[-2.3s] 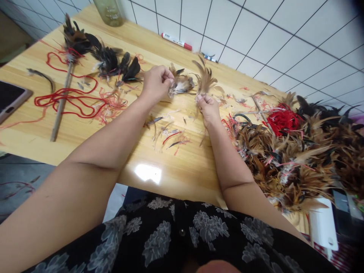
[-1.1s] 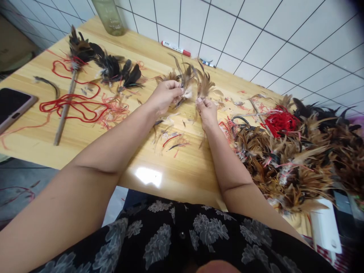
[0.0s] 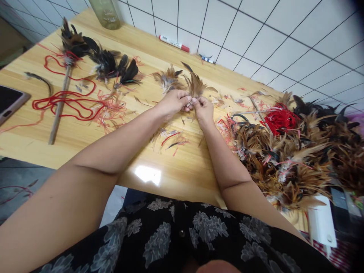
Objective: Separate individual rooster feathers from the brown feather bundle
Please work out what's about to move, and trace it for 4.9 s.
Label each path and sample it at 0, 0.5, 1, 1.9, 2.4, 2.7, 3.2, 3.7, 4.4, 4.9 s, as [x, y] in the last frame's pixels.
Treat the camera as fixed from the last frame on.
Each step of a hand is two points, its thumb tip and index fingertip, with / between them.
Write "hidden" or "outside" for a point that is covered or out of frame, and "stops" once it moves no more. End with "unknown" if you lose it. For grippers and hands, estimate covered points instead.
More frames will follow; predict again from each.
brown feather bundle: [195, 86] [203, 83] [200, 84] [189, 88] [186, 88] [186, 86] [184, 86] [186, 87] [177, 79] [181, 82]
left hand: [194, 99]/[192, 103] [188, 99]/[186, 95] [188, 90]/[184, 95] [189, 105]/[187, 102] [188, 104]/[187, 105] [190, 102]/[186, 104] [189, 103]/[185, 99] [192, 105]/[187, 97] [193, 87]/[183, 91] [197, 92]/[185, 98]
right hand: [186, 93]/[193, 104] [190, 90]/[195, 103] [188, 90]/[194, 104] [186, 100]/[192, 106] [190, 102]/[188, 108] [188, 102]/[187, 106] [179, 102]/[185, 107] [181, 100]/[187, 109] [181, 98]/[185, 107] [177, 95]/[190, 107]

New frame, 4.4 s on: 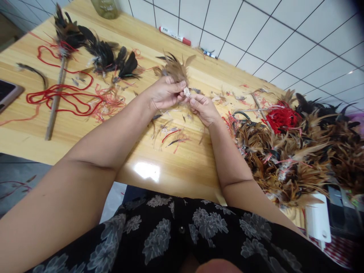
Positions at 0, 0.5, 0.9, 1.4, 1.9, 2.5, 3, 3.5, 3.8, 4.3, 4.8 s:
brown feather bundle: [178, 74] [182, 77] [177, 72] [181, 75] [185, 79] [188, 83] [212, 78] [209, 78] [209, 77] [197, 78] [195, 77]
single dark brown feather: hidden hidden hidden hidden hidden hidden [184, 94] [188, 99] [189, 83] [184, 77] [185, 77]
left hand: [194, 82]/[184, 87] [199, 88]/[186, 94] [193, 78]/[185, 84] [201, 82]/[189, 89] [194, 99]/[189, 94] [194, 101]/[191, 95] [177, 88]/[171, 88] [176, 102]/[176, 99] [182, 97]/[180, 90] [193, 88]/[183, 84] [192, 86]/[186, 82]
right hand: [183, 94]/[186, 103] [178, 91]/[192, 103] [181, 87]/[191, 99] [186, 87]/[192, 101] [184, 97]/[188, 99] [182, 100]/[188, 106] [197, 83]/[203, 95] [195, 80]/[200, 96] [195, 79]/[199, 96] [186, 88]/[189, 99] [185, 88]/[188, 97]

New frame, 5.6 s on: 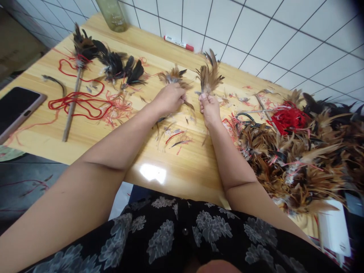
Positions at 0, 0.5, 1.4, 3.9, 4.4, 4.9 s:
brown feather bundle: [209, 80] [202, 83] [197, 84] [206, 81] [196, 84] [197, 84]
left hand: [179, 101]/[181, 103] [193, 95]/[190, 94] [192, 99]/[189, 94] [194, 94]/[188, 94] [194, 100]/[188, 97] [192, 102]/[189, 98]
right hand: [197, 85]/[199, 100] [195, 93]/[199, 103] [189, 99]/[192, 105] [197, 90]/[196, 103] [190, 97]/[197, 107] [188, 98]/[197, 107]

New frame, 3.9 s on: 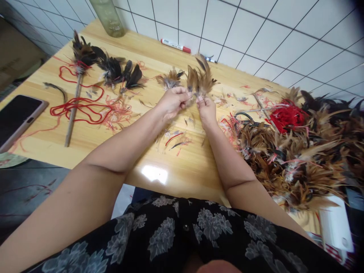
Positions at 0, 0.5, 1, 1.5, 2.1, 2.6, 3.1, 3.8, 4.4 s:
brown feather bundle: [204, 82] [194, 85] [195, 85] [196, 84] [188, 87] [192, 85] [194, 92] [179, 80] [182, 80]
left hand: [192, 95]/[186, 96] [192, 101]/[187, 99] [190, 103]/[187, 100] [197, 103]/[186, 98] [198, 104]/[188, 101] [194, 103]/[194, 98] [200, 104]/[192, 100] [195, 89]/[183, 95] [197, 91]/[186, 97]
right hand: [195, 91]/[194, 104] [189, 99]/[196, 108] [187, 100]/[195, 108] [184, 95]/[190, 106] [183, 104]/[188, 111] [187, 103]/[191, 104] [189, 106]/[192, 109] [182, 95]/[186, 106] [182, 92]/[190, 106]

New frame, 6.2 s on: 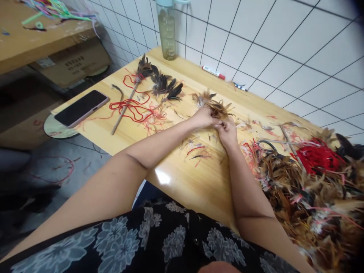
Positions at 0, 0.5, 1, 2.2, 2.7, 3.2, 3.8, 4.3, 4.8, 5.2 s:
brown feather bundle: [220, 111] [219, 113] [228, 109] [223, 105] [229, 105] [230, 106] [237, 105] [231, 105] [229, 107] [221, 114]
left hand: [222, 123]/[221, 117] [229, 125]/[219, 120] [216, 106]/[211, 100] [208, 116]/[204, 114] [209, 114]/[206, 114] [218, 116]/[210, 116] [205, 107]/[202, 109] [220, 110]/[215, 112] [213, 120]/[208, 121] [214, 126]/[213, 128]
right hand: [213, 126]/[215, 126] [213, 123]/[213, 127] [218, 112]/[220, 123] [213, 114]/[214, 120] [216, 113]/[219, 120] [217, 112]/[221, 120] [225, 112]/[228, 121] [223, 110]/[224, 120] [226, 115]/[223, 119] [228, 123]/[224, 122]

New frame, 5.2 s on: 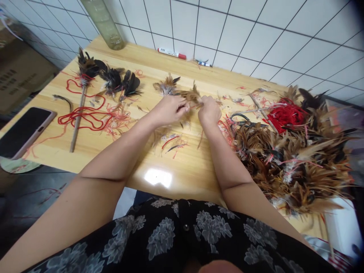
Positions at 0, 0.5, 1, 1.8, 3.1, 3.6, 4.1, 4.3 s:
brown feather bundle: [191, 97] [174, 111] [196, 88] [182, 89] [191, 91] [190, 89] [192, 90] [193, 90]
left hand: [184, 111]/[184, 113] [173, 96]/[171, 99] [185, 110]/[185, 113] [184, 101]/[174, 102] [185, 107]/[186, 107] [186, 106]/[184, 108] [186, 104]/[184, 102] [187, 102]/[185, 101]
right hand: [201, 105]/[196, 105] [181, 110]/[181, 115] [199, 100]/[194, 107] [180, 102]/[187, 109] [184, 107]/[190, 109] [182, 109]/[187, 109] [183, 106]/[188, 109] [182, 105]/[188, 109]

